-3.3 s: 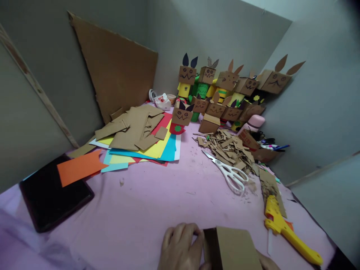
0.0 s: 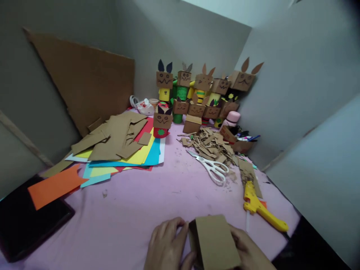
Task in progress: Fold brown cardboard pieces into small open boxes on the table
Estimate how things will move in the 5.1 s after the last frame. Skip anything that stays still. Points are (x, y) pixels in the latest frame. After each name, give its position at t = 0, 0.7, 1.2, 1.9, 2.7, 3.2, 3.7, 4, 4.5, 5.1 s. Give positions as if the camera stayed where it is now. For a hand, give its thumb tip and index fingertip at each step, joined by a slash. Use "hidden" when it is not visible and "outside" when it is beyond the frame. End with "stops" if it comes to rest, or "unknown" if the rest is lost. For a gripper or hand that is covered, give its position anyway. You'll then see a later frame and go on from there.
open brown cardboard box frame: (214, 243) (205, 235) (211, 234) (194, 235) (193, 237) (195, 237) (197, 240) (196, 238) stops
right hand: (214, 248)/(202, 228) (231, 218)/(216, 211) (238, 256)/(223, 230) (226, 220)/(207, 198) (219, 220)/(200, 204) (219, 222)/(202, 204) (219, 221)/(202, 206) (214, 221)/(201, 207) (210, 222)/(201, 210) (209, 221)/(201, 209)

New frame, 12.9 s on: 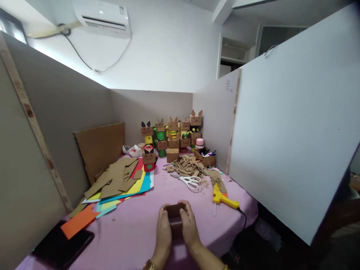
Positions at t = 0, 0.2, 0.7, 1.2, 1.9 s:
right hand: (182, 209)/(178, 204) (181, 210)/(178, 204) (184, 206)/(179, 202) (183, 204)/(179, 204) (179, 194)/(178, 192)

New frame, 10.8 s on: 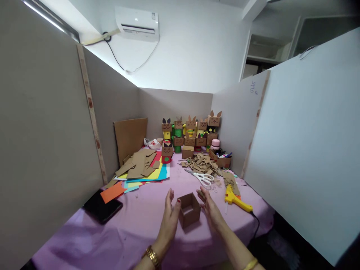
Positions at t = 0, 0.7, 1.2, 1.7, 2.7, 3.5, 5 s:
open brown cardboard box frame: (189, 210) (190, 211) (189, 215) (190, 218) (187, 195) (181, 179) (182, 179)
left hand: (180, 200)/(173, 190) (178, 197)/(176, 191) (177, 198)/(177, 192) (182, 196)/(185, 194) (177, 188)/(176, 181) (173, 170)/(174, 168) (170, 168)/(176, 169)
right hand: (207, 190)/(200, 186) (202, 186)/(198, 181) (178, 200)/(178, 189) (177, 202)/(178, 191) (201, 184)/(190, 181) unknown

